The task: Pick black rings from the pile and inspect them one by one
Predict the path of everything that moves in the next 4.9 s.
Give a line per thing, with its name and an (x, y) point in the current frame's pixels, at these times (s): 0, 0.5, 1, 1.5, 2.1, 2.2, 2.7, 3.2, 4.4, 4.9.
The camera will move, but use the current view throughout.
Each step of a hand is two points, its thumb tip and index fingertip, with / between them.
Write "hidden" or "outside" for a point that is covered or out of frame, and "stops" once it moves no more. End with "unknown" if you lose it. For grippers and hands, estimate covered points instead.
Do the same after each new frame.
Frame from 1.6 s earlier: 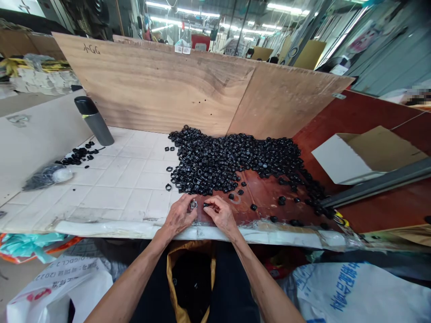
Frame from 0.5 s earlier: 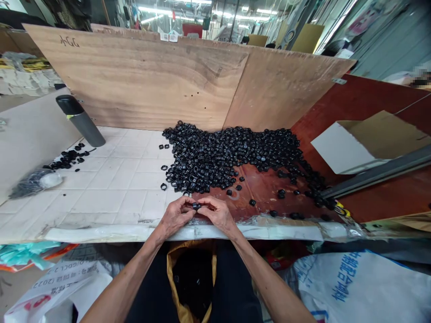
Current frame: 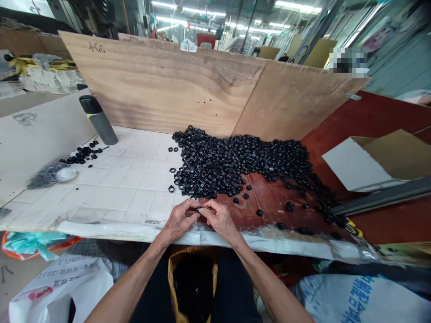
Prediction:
left hand: (199, 214)/(201, 209) (200, 212)/(198, 207) (198, 213)/(200, 207) (199, 211)/(198, 206) (197, 211)/(200, 207) (197, 211)/(200, 207) (198, 209)/(197, 204) (198, 208)/(198, 204) (201, 246)/(204, 245) (193, 203)/(192, 200)
right hand: (201, 210)/(202, 213) (202, 210)/(200, 210) (202, 208)/(200, 205) (202, 209)/(199, 207) (201, 206)/(201, 213) (201, 206)/(201, 211) (201, 208)/(198, 206) (205, 203)/(201, 205) (211, 220)/(214, 231) (220, 205)/(218, 201)

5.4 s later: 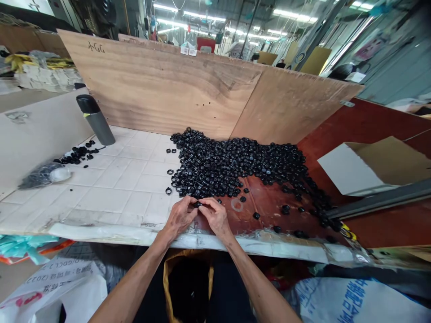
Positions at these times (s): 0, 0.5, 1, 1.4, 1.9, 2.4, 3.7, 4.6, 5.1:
left hand: (196, 209)/(198, 203) (198, 208)/(201, 204) (200, 208)/(201, 205) (198, 209)/(201, 205) (198, 208)/(200, 204) (193, 237)/(190, 238) (194, 205)/(195, 198) (201, 219)/(200, 211) (201, 217)/(204, 209)
right hand: (202, 207)/(199, 204) (203, 206)/(199, 204) (204, 206)/(200, 199) (204, 205)/(201, 209) (203, 207)/(201, 206) (207, 224)/(207, 225) (216, 216)/(210, 215) (213, 213)/(213, 209) (212, 211)/(210, 207)

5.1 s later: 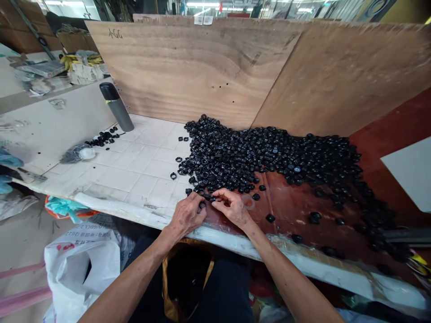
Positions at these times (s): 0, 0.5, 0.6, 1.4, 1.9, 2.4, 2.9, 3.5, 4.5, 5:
black plastic ring: (203, 205) (206, 203) (206, 203) (205, 203) (205, 204) (205, 204) (203, 213) (206, 225) hidden hidden
black plastic ring: (270, 218) (270, 218) (270, 218) (270, 218) (270, 218) (270, 218) (270, 218) (270, 218) (270, 218) (256, 199)
left hand: (202, 207)/(207, 200) (205, 208)/(206, 200) (205, 208)/(206, 200) (205, 208)/(204, 202) (204, 207)/(204, 200) (204, 208)/(204, 201) (206, 218)/(206, 210) (206, 235)/(206, 224) unknown
right hand: (214, 203)/(213, 198) (210, 205)/(209, 202) (210, 205)/(208, 203) (209, 205)/(207, 202) (209, 206)/(208, 208) (210, 207)/(207, 205) (209, 213)/(207, 213) (210, 228)/(209, 229) (262, 225)/(268, 219) (255, 210)/(270, 203)

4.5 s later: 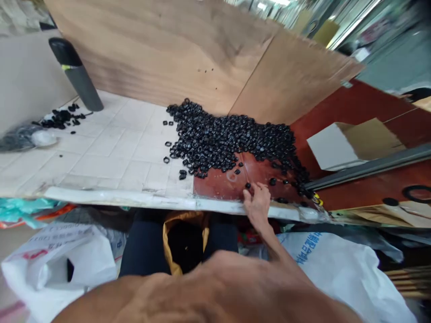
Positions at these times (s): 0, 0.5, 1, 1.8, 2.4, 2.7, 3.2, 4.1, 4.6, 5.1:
black plastic ring: (248, 186) (237, 173) hidden hidden hidden hidden hidden hidden hidden hidden
right hand: (246, 190)/(248, 185) (237, 181)/(247, 175) (230, 166)/(240, 159) (215, 172)/(217, 166) (212, 174)/(207, 171) (215, 176)/(212, 172) (212, 181)/(210, 177) (206, 179)/(203, 177) (204, 179)/(202, 177) (203, 178)/(199, 180)

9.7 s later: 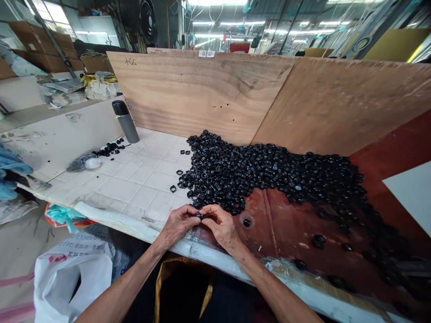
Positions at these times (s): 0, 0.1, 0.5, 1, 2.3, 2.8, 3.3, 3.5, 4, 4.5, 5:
right hand: (204, 218)/(203, 212) (203, 217)/(203, 211) (204, 217)/(203, 221) (203, 224)/(202, 224) (216, 216)/(212, 211) (210, 215)/(208, 206) (210, 216)/(208, 211) (210, 216)/(207, 211) (210, 214)/(208, 216) (209, 217)/(210, 223) (210, 218)/(208, 217)

